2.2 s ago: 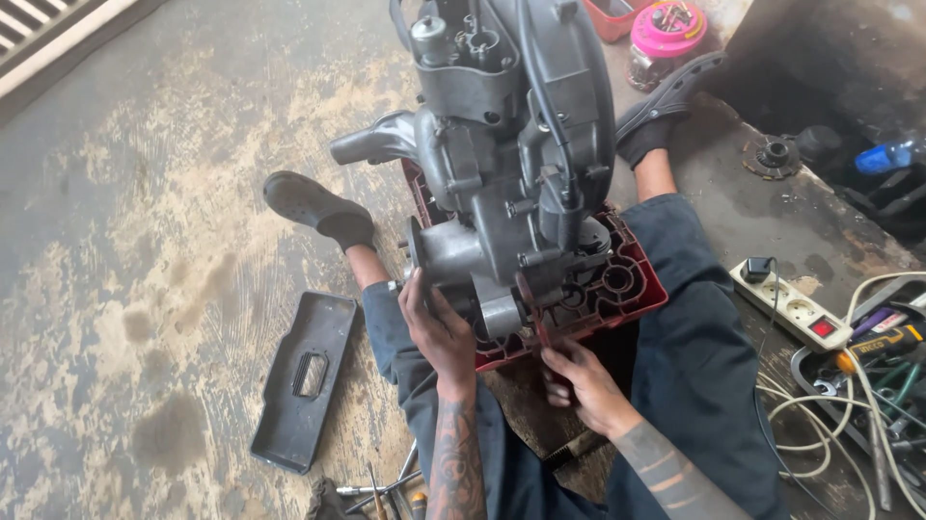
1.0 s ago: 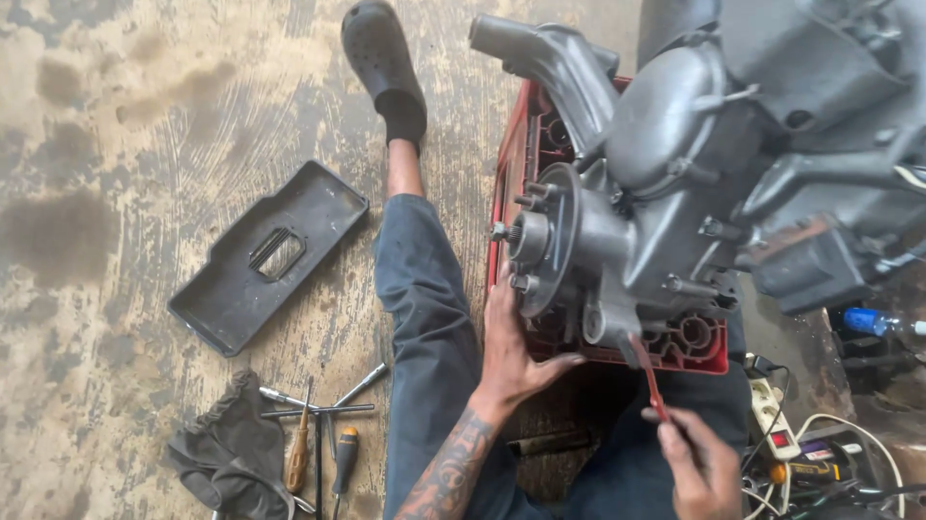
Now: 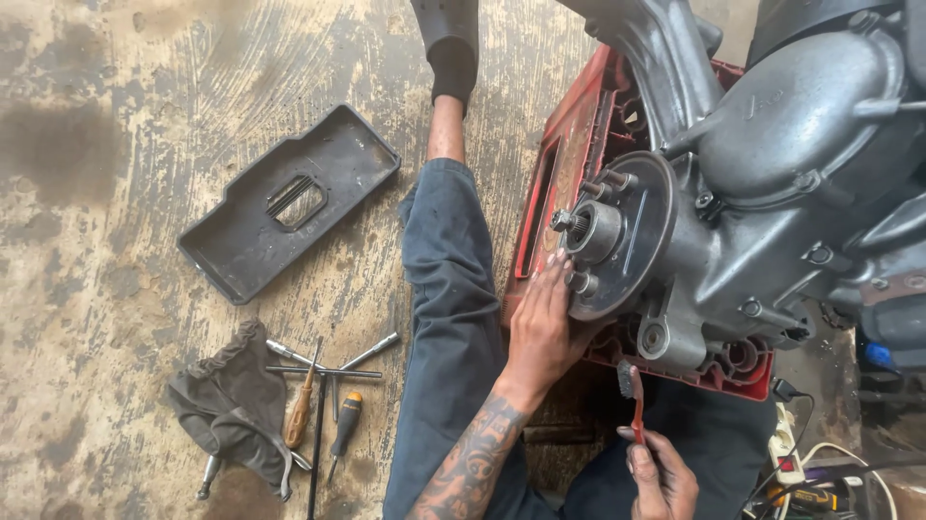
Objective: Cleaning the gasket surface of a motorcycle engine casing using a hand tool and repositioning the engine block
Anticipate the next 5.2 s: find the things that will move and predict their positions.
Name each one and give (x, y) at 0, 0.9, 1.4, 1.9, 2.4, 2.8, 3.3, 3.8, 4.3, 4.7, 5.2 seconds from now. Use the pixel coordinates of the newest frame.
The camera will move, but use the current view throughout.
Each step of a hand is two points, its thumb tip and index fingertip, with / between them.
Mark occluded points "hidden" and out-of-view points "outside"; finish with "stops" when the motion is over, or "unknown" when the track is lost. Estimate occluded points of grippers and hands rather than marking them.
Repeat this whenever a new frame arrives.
red-handled brush: (638, 412) (641, 417) (605, 398) (601, 320) (598, 383) (606, 358) (627, 365) (622, 363) (647, 374) (678, 382) (701, 405)
left hand: (601, 315)/(570, 263) (573, 278)/(576, 271) (528, 298)/(527, 273) (553, 321)/(541, 281) (530, 298)/(526, 274) (529, 299)/(529, 282) (542, 300)/(547, 288) (547, 303)/(549, 291) (548, 306)/(549, 287) (628, 339)/(547, 260) (619, 333)/(594, 295)
right hand: (637, 450)/(626, 431) (646, 472)/(631, 443) (627, 462)/(620, 403) (615, 393)/(617, 334) (629, 468)/(619, 403) (612, 423)/(614, 359) (625, 408)/(629, 353) (638, 432)/(632, 380) (653, 433)/(640, 406) (676, 444)/(664, 415) (695, 461)/(684, 433)

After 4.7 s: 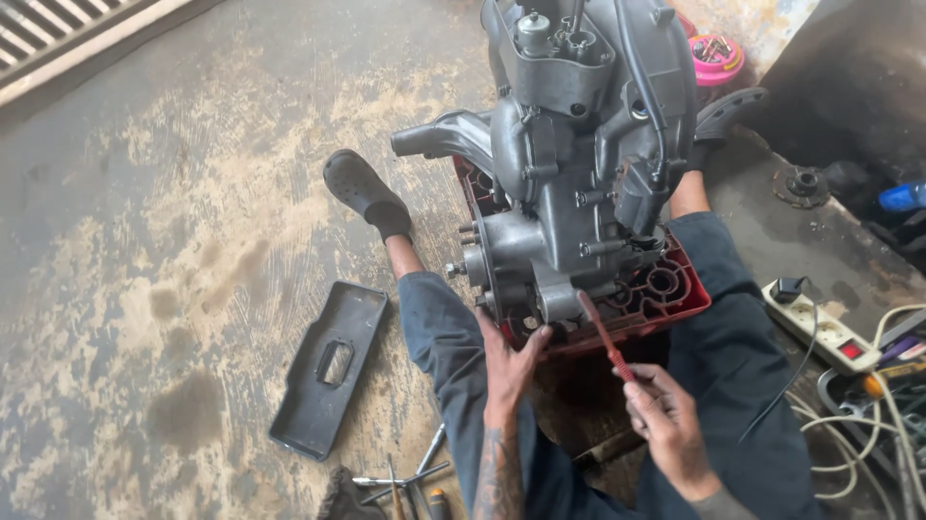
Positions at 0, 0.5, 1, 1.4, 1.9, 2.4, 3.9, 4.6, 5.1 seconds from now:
red-handled brush: (606, 341) (634, 349) (642, 335) (612, 280) (628, 302) (634, 325) (641, 327) (638, 335) (663, 322)
left hand: (548, 330)/(478, 309) (543, 330)/(508, 313) (537, 328)/(507, 311) (532, 327)/(491, 302) (528, 331)/(491, 299) (533, 331)/(497, 300) (535, 340)/(492, 307) stops
right hand: (632, 390)/(616, 373) (657, 396)/(639, 379) (656, 376)/(643, 358) (617, 324)/(614, 305) (630, 332)/(619, 322) (636, 353)/(624, 350) (651, 352)/(641, 346) (650, 356)/(637, 355) (658, 350)/(649, 349)

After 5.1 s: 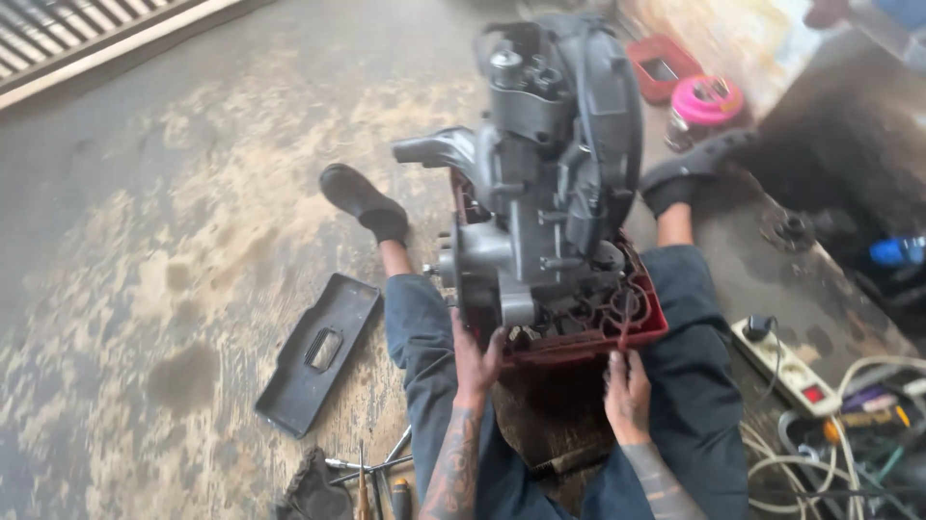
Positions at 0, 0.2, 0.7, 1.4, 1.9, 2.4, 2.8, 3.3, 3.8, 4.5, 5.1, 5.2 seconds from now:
red-handled brush: (624, 332) (582, 342) (575, 341) (585, 346) (597, 342) (602, 340) (601, 340) (600, 336) (593, 339) (558, 342) (558, 323) (556, 321)
left hand: (502, 331)/(460, 305) (495, 332)/(459, 303) (494, 331)/(456, 309) (499, 325)/(463, 315) (503, 336)/(461, 315) (482, 336)/(441, 307) (498, 347)/(485, 329) (492, 331)/(499, 323) (492, 327)/(500, 320) (500, 324)/(501, 317) (498, 356)/(497, 332) (480, 345)/(483, 318)
right hand: (615, 358)/(609, 357) (581, 365)/(579, 369) (574, 364)/(570, 372) (584, 369)/(580, 378) (596, 365)/(587, 372) (601, 364)/(594, 374) (602, 361)/(596, 374) (599, 360)/(593, 371) (596, 367)/(603, 353) (558, 366)/(560, 362) (569, 358)/(563, 348) (564, 351)/(555, 340)

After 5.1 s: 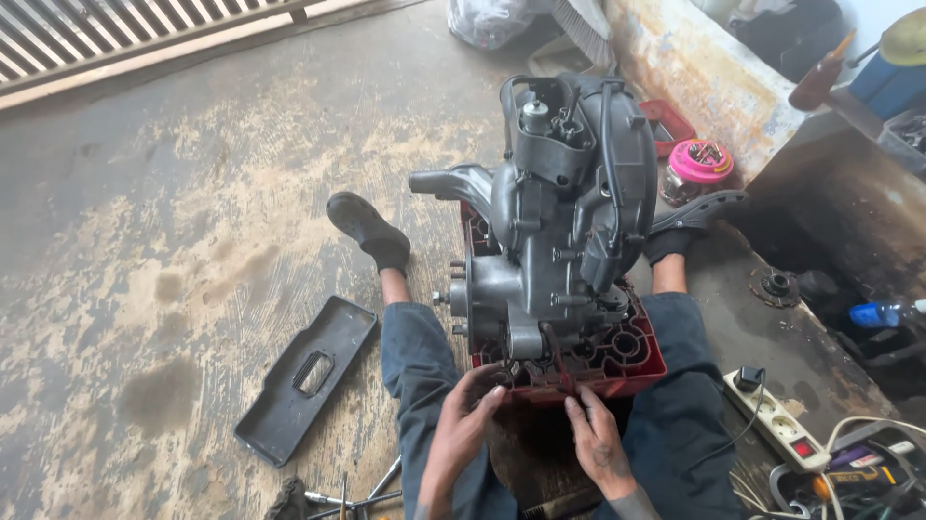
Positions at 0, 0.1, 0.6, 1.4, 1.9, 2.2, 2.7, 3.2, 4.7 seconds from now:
red-handled brush: (560, 364) (559, 362) (559, 365) (577, 322) (628, 336) (620, 343) (620, 355) (604, 368) (595, 364)
left hand: (502, 393)/(500, 369) (487, 380)/(490, 353) (473, 269)/(466, 240) (471, 273)/(474, 252) (472, 269)/(478, 249) (471, 267)/(479, 248) (470, 265)/(478, 248) (471, 267)/(477, 248) (480, 273)/(488, 255)
right hand: (569, 401)/(563, 390) (566, 393)/(556, 381) (567, 396)/(561, 385) (592, 360)/(588, 325) (638, 376)/(636, 343) (630, 380)/(628, 346) (623, 396)/(627, 362) (607, 401)/(609, 371) (582, 395)/(596, 364)

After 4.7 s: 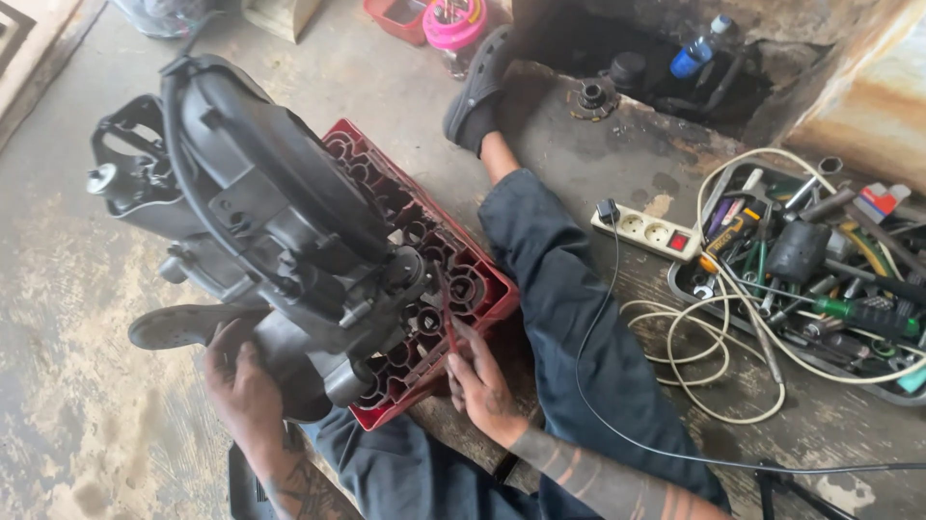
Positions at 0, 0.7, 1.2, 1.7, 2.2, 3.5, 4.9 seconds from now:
red-handled brush: (449, 324) (470, 320) (451, 345) (451, 337) (457, 360) (478, 285) (444, 298)
left hand: (247, 351)/(246, 323) (256, 340)/(253, 310) (255, 329)/(246, 301) (261, 329)/(250, 303) (264, 324)/(249, 312) (258, 329)/(257, 302) (263, 327)/(261, 304)
right hand: (452, 364)/(451, 321) (483, 359)/(475, 326) (474, 382)/(459, 350) (462, 363)/(457, 330) (470, 396)/(465, 366) (495, 286)/(498, 275) (470, 299)/(465, 295)

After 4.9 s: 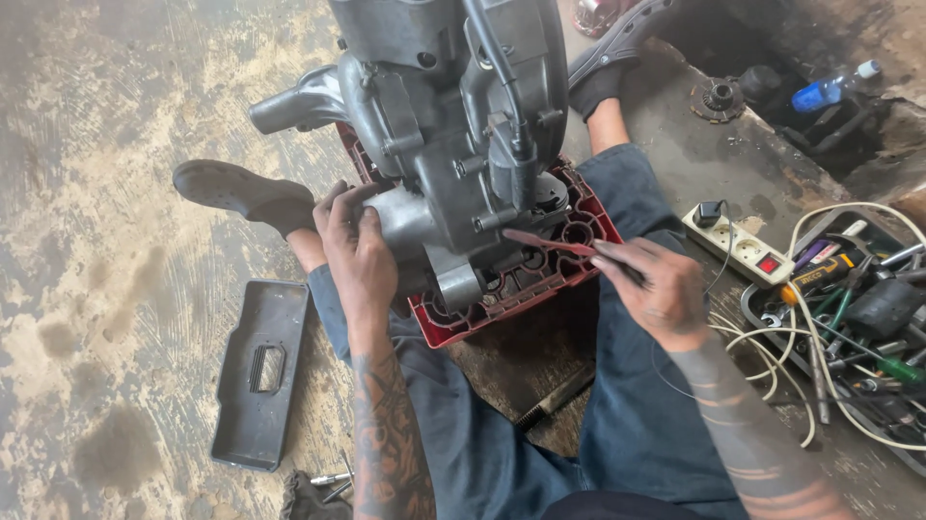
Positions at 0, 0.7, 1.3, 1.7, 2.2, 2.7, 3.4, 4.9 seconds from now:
red-handled brush: (567, 247) (567, 266) (548, 227) (551, 226) (509, 230) (506, 223) (553, 246) (514, 273)
left hand: (373, 212)/(379, 186) (372, 215)/(377, 188) (374, 216)/(380, 189) (376, 214)/(380, 188) (381, 216)/(380, 192) (385, 218)/(381, 196) (379, 225)/(382, 198) (374, 241)/(374, 197)
right hand: (598, 256)/(593, 251) (596, 275)/(591, 267) (575, 245)/(574, 239) (573, 245)/(572, 237) (536, 264)/(527, 241) (534, 262)/(531, 246) (572, 288)/(568, 265) (527, 311)/(529, 293)

